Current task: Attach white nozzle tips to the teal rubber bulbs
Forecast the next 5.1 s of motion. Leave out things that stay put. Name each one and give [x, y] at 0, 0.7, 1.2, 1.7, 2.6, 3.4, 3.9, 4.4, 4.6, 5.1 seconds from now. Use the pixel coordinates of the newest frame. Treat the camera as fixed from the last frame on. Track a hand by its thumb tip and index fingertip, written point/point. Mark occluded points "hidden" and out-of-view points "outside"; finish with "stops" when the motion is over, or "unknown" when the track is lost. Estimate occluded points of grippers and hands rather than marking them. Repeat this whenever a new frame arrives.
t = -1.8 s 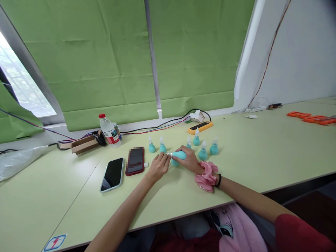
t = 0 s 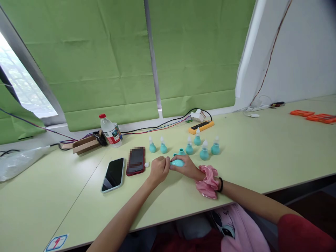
teal rubber bulb: [177, 163] [179, 164] [181, 157] [182, 152] [180, 167] [184, 161] stops
translucent white nozzle: [170, 159] [169, 166] hidden hidden [166, 180] [166, 180] [166, 177] [166, 168] [166, 164] [166, 164]
left hand: [169, 158]/[167, 169] [167, 154]/[166, 168] [171, 161]/[166, 161] [170, 161]/[168, 157] [154, 160]/[157, 161] [152, 164]/[148, 161] [149, 163]/[151, 162] [147, 164]/[152, 164] [150, 162]/[154, 162] [160, 158]/[164, 158]

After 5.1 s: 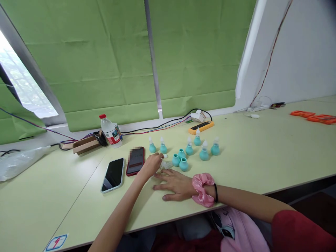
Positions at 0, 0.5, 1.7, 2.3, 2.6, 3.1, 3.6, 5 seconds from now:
teal rubber bulb: [153, 148] [153, 148] [155, 147] [173, 167] [172, 169] [174, 173] [174, 172] [175, 170]
translucent white nozzle: [151, 141] [151, 141] [146, 140] [167, 155] [167, 155] [167, 158] [169, 157] [170, 156]
left hand: [160, 158]/[164, 158] [159, 151]/[158, 141] [157, 150]/[154, 143] [170, 167]/[168, 165] [167, 162]/[167, 167] [168, 164]/[167, 169] [167, 163]/[167, 168] [167, 161]/[169, 160]
right hand: [164, 200]/[154, 188] [164, 191]/[158, 180] [166, 177]/[163, 169] [171, 165]/[172, 169] [171, 166]/[170, 169] [170, 168]/[174, 170] [171, 167]/[175, 170] [171, 166]/[173, 167]

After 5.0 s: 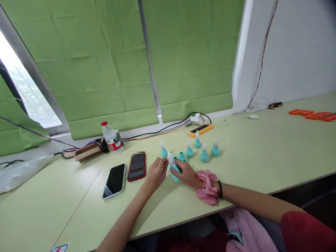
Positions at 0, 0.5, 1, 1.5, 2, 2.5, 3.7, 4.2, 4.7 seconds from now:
teal rubber bulb: [175, 173] [176, 172] [174, 177] [174, 178] [173, 177] [173, 182] [189, 152] [189, 156] [189, 160]
translucent white nozzle: [171, 159] [172, 158] [163, 170] [163, 171] [165, 174] hidden hidden hidden hidden
left hand: [167, 164]/[169, 163] [160, 160]/[161, 161] [159, 158]/[162, 163] [165, 159]/[162, 170] [171, 168]/[165, 175] unknown
right hand: [172, 169]/[174, 169] [173, 168]/[176, 168] [171, 179]/[170, 178] [169, 180]/[169, 178] [168, 178]/[168, 178] [170, 183]/[169, 182] [185, 152]/[186, 151] [186, 156]/[189, 155] [188, 157]/[189, 157]

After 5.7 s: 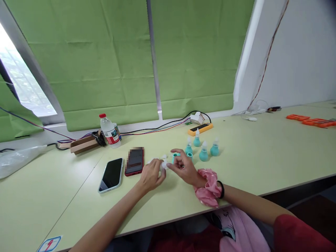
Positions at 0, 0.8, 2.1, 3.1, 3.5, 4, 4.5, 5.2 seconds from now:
teal rubber bulb: hidden [160, 174] [172, 173] [183, 181] [197, 162] [197, 166] stops
translucent white nozzle: [164, 165] [162, 171] hidden [156, 166] [163, 167] [167, 169] [164, 166] [165, 173]
left hand: [164, 165]/[165, 162] [164, 174]/[164, 172] [167, 165]/[163, 173] [159, 157]/[155, 170] [169, 170]/[165, 170] [170, 172]/[170, 172] [167, 170]/[167, 172] [163, 173]/[163, 176]
right hand: [170, 164]/[171, 154] [169, 167]/[172, 173] [170, 178]/[169, 172] [178, 187]/[176, 181] [196, 163]/[197, 160] [197, 165]/[200, 163] [168, 174]/[161, 162] [166, 176]/[164, 170]

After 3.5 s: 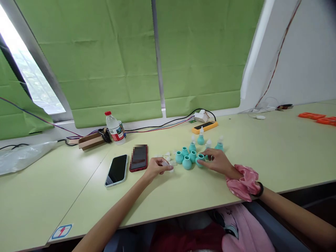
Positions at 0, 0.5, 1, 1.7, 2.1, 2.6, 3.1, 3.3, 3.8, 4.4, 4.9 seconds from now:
left hand: [172, 167]/[169, 167] [173, 169]/[173, 169] [170, 167]/[170, 169] [166, 170]/[166, 173] [167, 167]/[168, 171] [166, 166]/[166, 171] [167, 164]/[168, 167] [167, 164]/[168, 167] stops
right hand: [199, 161]/[200, 158] [200, 163]/[203, 161] [171, 171]/[165, 160] [169, 173]/[167, 166] [170, 170]/[168, 165] [170, 168]/[169, 163] stops

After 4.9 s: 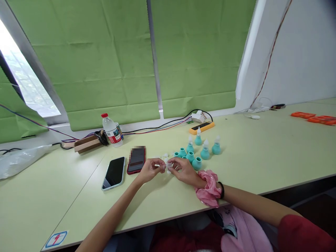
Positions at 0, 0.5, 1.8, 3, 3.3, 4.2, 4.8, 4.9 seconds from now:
left hand: [167, 167]/[167, 169] [163, 163]/[164, 165] [166, 166]/[168, 164] [161, 163]/[164, 164] [161, 163]/[167, 159] [171, 170]/[175, 158] [172, 171]/[174, 160] [171, 171]/[175, 163]
right hand: [169, 169]/[167, 164] [168, 168]/[168, 163] [168, 168]/[168, 163] [170, 172]/[166, 167] [177, 169]/[167, 163] [187, 143]/[187, 128] [189, 143]/[186, 141] [190, 143]/[186, 140]

